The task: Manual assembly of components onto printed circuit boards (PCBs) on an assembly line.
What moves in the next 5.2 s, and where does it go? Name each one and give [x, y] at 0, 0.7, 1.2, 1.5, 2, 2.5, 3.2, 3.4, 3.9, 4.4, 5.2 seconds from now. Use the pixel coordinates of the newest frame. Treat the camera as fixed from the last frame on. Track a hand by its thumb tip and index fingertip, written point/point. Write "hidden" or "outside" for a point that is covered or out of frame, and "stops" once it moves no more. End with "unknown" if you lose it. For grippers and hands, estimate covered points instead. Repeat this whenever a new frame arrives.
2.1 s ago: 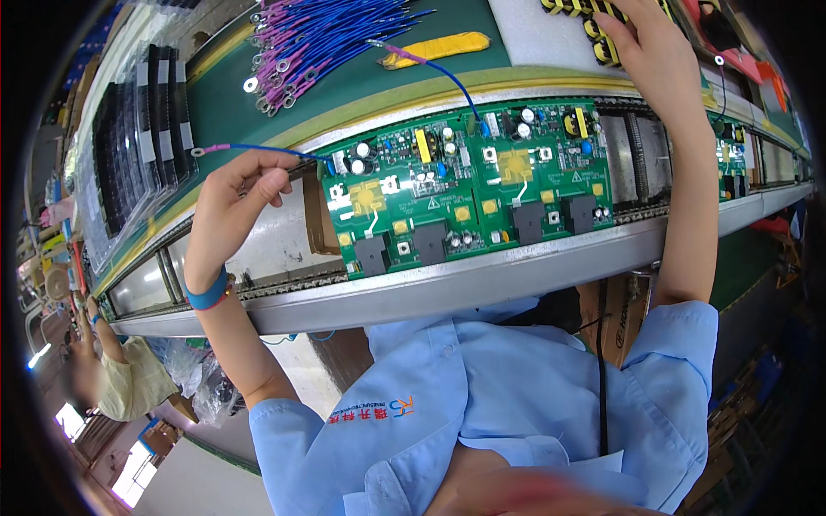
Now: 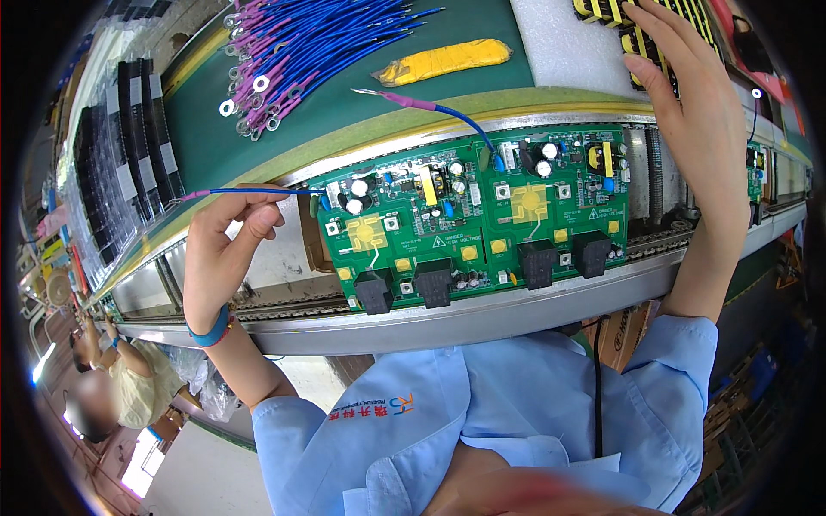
green circuit board panel: [475, 217] [475, 217] [475, 217] [475, 217] [475, 217] [490, 193] [636, 211] [675, 217] [705, 234] [748, 197] [780, 241]
left hand: [276, 210]/[280, 194] [276, 212]/[280, 194] [275, 208]/[278, 193] [274, 205]/[280, 192] [277, 196]/[285, 185] [283, 181]/[291, 172] [282, 175]/[291, 171] [278, 165]/[287, 167] [275, 158]/[287, 161] [306, 152]/[315, 149] [278, 149]/[288, 155]

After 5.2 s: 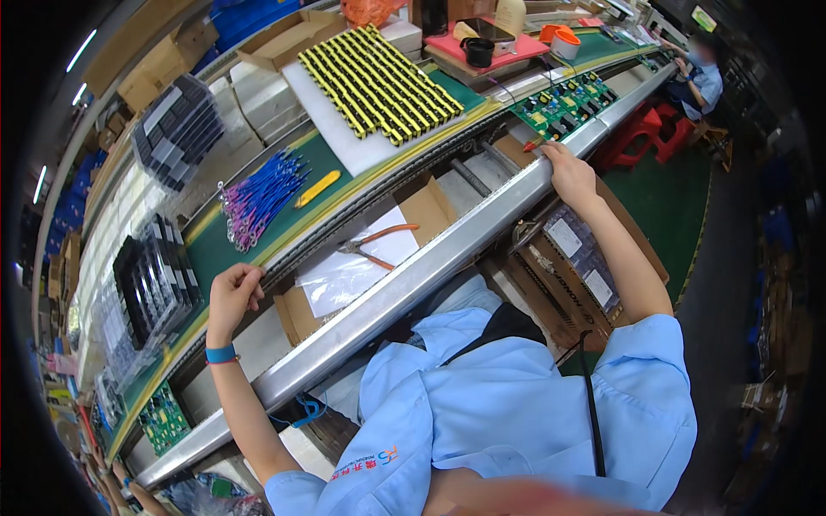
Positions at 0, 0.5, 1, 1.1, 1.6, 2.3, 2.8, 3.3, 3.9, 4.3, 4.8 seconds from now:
green circuit board panel: [556, 110] [536, 110] stops
green circuit board panel: [164, 419] [164, 419] [164, 419] [164, 419] [164, 419] [184, 424] [245, 360] [320, 289] [328, 276] stops
black relay: hidden hidden hidden hidden hidden hidden hidden hidden [215, 147] [295, 154] [360, 214]
black relay: hidden hidden hidden hidden hidden hidden hidden hidden [230, 139] [316, 145] [379, 186]
left hand: [256, 269]/[262, 277] [285, 265]/[284, 266] [282, 265]/[277, 272] [280, 273]/[273, 284] [255, 286]/[255, 292] [153, 455]/[156, 471] [196, 411]/[180, 405] [246, 359]/[214, 320] [138, 263]/[130, 248] [128, 261]/[124, 229] [161, 253]/[160, 245]
right hand: [555, 161]/[543, 146] [571, 151]/[551, 134] [486, 118]/[467, 106] [437, 136]/[417, 133] [443, 177]/[425, 171] [360, 180]/[330, 184] [134, 249]/[117, 233] [135, 256]/[129, 246] [218, 130]/[207, 141] [289, 145]/[281, 146] [368, 217]/[343, 193]

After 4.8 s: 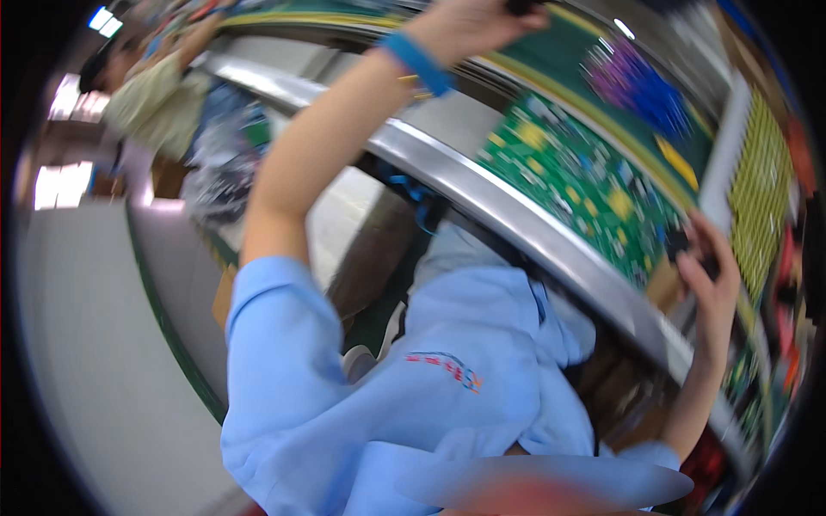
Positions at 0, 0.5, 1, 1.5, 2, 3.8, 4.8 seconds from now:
black relay: [678, 244] [620, 250] [606, 244] [607, 243] [610, 260] stops
black relay: [707, 266] [637, 280] [618, 270] [619, 269] [658, 261] [641, 288] [641, 288]
black relay: [521, 6] [580, 169] [551, 190] [540, 198] [549, 196] [558, 214] [558, 214]
black relay: hidden [551, 147] hidden hidden hidden [513, 169] [531, 187]
left hand: outside [569, 185]/[600, 149] [538, 203]/[576, 182] [522, 203]/[560, 187] [531, 206]/[569, 188] [496, 181]/[532, 162] [644, 95]/[645, 85]
right hand: [681, 260]/[690, 216] [617, 269]/[639, 214] [599, 265]/[611, 209] [600, 258]/[615, 209] [629, 257]/[643, 217] [653, 279]/[670, 230] [729, 209]/[740, 192]

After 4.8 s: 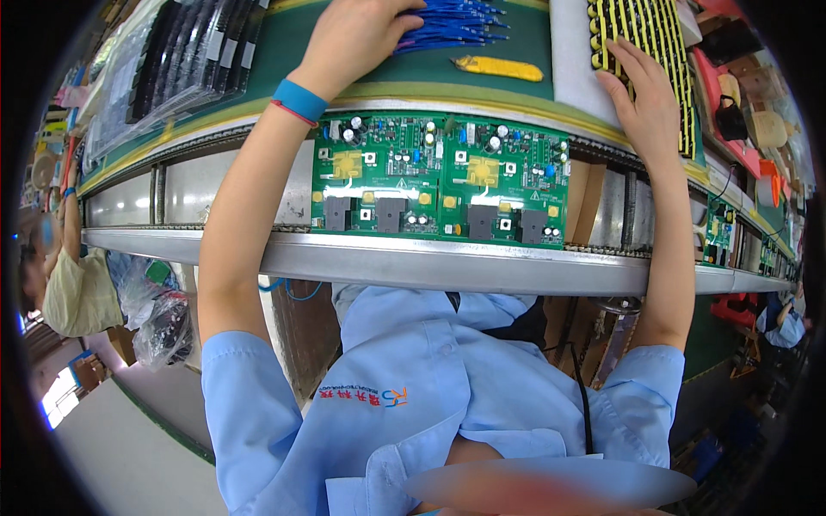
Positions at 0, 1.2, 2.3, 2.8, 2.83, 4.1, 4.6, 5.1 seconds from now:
yellow and black transformer: hidden [611, 68] [611, 68] [612, 70] [612, 69] [649, 62] [665, 82] [612, 111]
yellow and black transformer: hidden hidden hidden hidden hidden hidden [673, 64] [635, 124]
left hand: [417, 17]/[414, 4] [366, 3]/outside [350, 36]/[348, 26] [349, 36]/[347, 26] [348, 36]/[347, 26] [357, 40]/[353, 30] [353, 38]/[350, 27] [366, 30]/[358, 30]
right hand: [608, 69]/[613, 41] [615, 84]/[620, 59] [615, 86]/[624, 60] [618, 90]/[623, 61] [617, 91]/[622, 60] [649, 76]/[654, 60] [686, 85]/[667, 63] [624, 121]/[603, 90]

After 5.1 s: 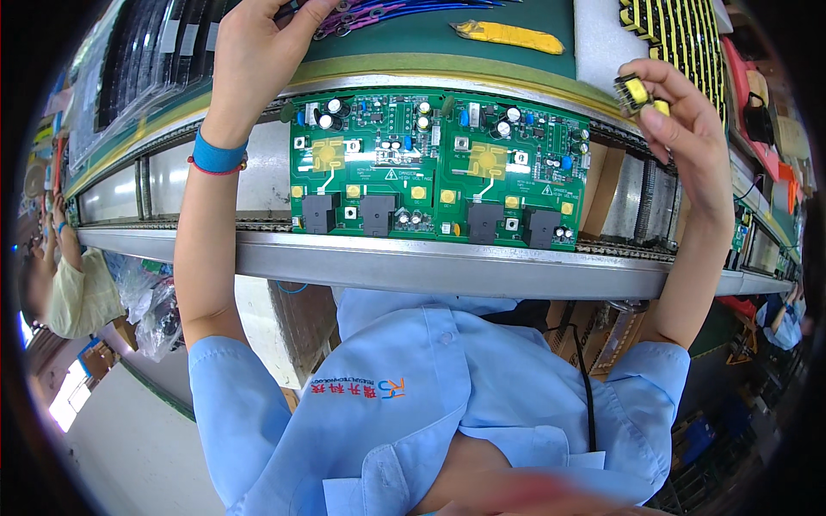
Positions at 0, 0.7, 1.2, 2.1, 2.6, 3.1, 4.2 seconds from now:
yellow and black transformer: [632, 92] [610, 103] [601, 118] [593, 147] [585, 137] [570, 133] [565, 137]
yellow and black transformer: [658, 110] [639, 114] [636, 124] [637, 147] [628, 138] [601, 138] [622, 122]
left hand: outside outside outside outside [334, 2]/outside [334, 3]/[316, 0] [470, 80]/[462, 74]
right hand: [646, 105]/[621, 64] [623, 124]/[602, 85] [608, 138]/[599, 103] [598, 169]/[596, 133] [592, 158]/[596, 121] [581, 153]/[580, 118] [596, 147]/[589, 111]

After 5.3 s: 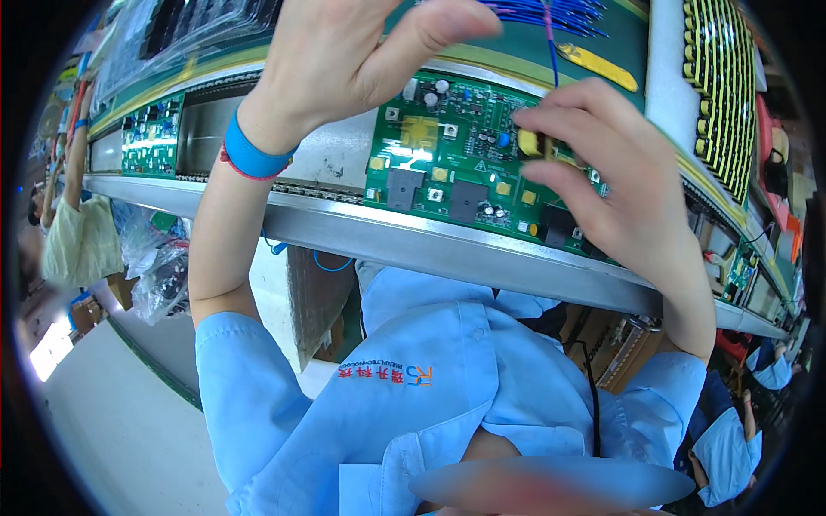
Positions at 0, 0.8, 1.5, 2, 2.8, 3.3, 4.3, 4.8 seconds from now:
green circuit board panel: [523, 165] [523, 165] [523, 165] [523, 165] [523, 165] [520, 164] [715, 254] [731, 253]
green circuit board panel: [152, 135] [152, 135] [152, 135] [152, 135] [152, 135] [152, 135] [152, 135] [169, 134]
yellow and black transformer: [532, 142] [506, 113] [511, 111] [508, 114] [509, 114] [499, 113] hidden hidden
blue wire with ring terminal: hidden hidden hidden outside [392, 27] [375, 43] hidden hidden
left hand: [506, 19]/outside [404, 48]/[392, 47] [411, 60]/[398, 61] [407, 24]/outside [404, 26]/outside outside [156, 91]/[144, 83] [120, 161]/[114, 170]
right hand: [545, 170]/[532, 123] [516, 130]/[499, 85] [519, 132]/[507, 89] [523, 132]/[503, 89] [525, 132]/[506, 78] [378, 233]/[360, 197] [639, 236]/[644, 219] [676, 244]/[682, 236]

